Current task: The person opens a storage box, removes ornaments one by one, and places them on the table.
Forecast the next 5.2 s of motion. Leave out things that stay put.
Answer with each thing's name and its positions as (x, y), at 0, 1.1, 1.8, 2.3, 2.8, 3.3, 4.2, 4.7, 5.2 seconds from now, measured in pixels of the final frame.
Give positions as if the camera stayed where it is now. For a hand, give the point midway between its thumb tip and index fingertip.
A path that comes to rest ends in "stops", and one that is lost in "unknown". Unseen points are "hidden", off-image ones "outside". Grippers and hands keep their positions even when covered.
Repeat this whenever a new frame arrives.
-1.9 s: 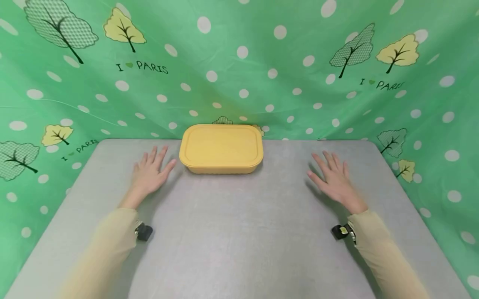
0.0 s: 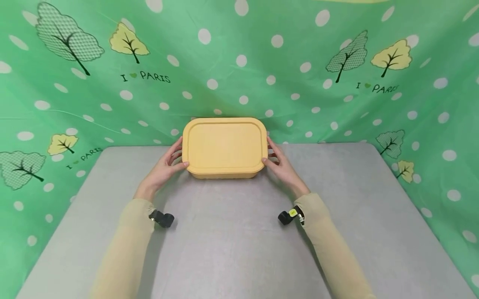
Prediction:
yellow box lid: (225, 145) (260, 144) (294, 150) (313, 152) (321, 158) (322, 161) stops
left hand: (181, 150) (216, 147) (255, 150) (276, 150) (286, 157) (287, 163) (287, 169) (274, 168) (225, 162)
right hand: (263, 148) (298, 149) (331, 155) (349, 159) (356, 166) (359, 168) (343, 167) (309, 175) (304, 178)

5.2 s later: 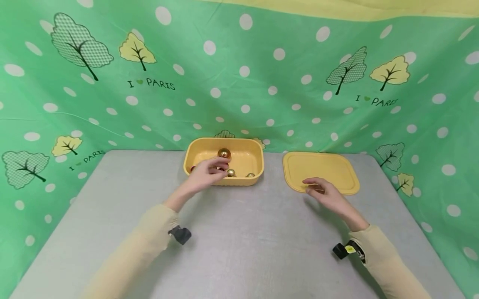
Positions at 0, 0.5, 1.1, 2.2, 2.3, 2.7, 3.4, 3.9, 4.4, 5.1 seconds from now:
large gold ball ornament: (224, 154) (224, 154) (224, 154) (224, 154) (224, 154) (224, 154) (223, 158) (224, 153) (231, 155) (264, 175)
left hand: (225, 169) (181, 160) (181, 162) (187, 159) stops
right hand: (304, 187) (304, 189) (302, 188) (237, 163) (233, 162) (223, 157) (217, 159) (220, 153) (226, 153) (262, 174)

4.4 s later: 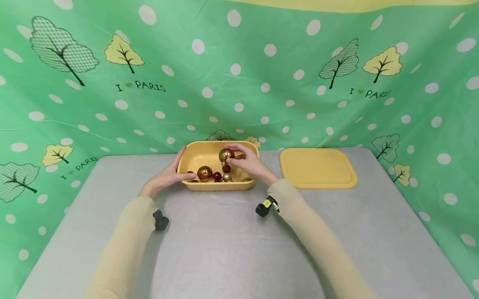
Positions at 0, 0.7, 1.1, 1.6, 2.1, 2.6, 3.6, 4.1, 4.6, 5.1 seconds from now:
large gold ball ornament: (226, 155) (261, 174) (277, 189) (283, 190) (273, 191) (265, 192) stops
right hand: (222, 154) (259, 172) (274, 186) (279, 189) (270, 191) (266, 184) (229, 168) (222, 167) (221, 170) (217, 170)

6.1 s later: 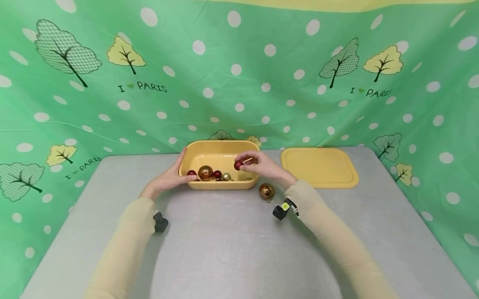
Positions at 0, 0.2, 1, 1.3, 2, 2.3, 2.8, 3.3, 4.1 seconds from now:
small red ball ornament: (239, 165) (247, 167) (268, 182) (278, 190) (279, 197) stops
right hand: (235, 165) (244, 166) (266, 182) (276, 191) (277, 197) (275, 198) (279, 193) (271, 180) (228, 171)

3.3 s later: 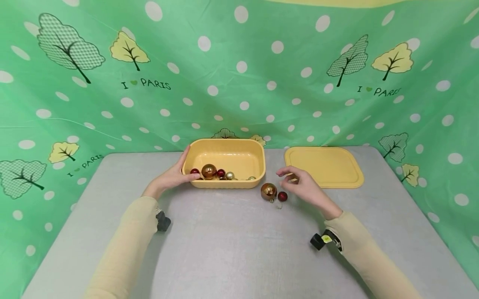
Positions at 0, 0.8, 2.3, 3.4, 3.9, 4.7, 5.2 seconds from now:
small pale gold ball ornament: (230, 176) (230, 176) (225, 169) (236, 160) (257, 164) (290, 189) (297, 190)
right hand: (276, 179) (233, 170) (221, 169) (233, 160) (251, 164) (286, 188) (293, 190)

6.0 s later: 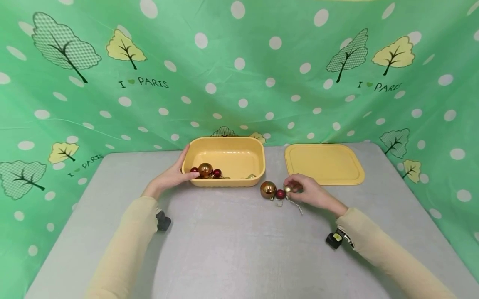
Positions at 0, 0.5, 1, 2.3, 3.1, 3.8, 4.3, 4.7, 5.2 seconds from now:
small red ball ornament: (217, 173) (217, 173) (217, 173) (217, 173) (216, 173) (217, 170) (220, 166) (226, 163) (243, 161)
right hand: (285, 193) (284, 191) (278, 176) (222, 169) (213, 169) (212, 172) (215, 167) (222, 164) (239, 160)

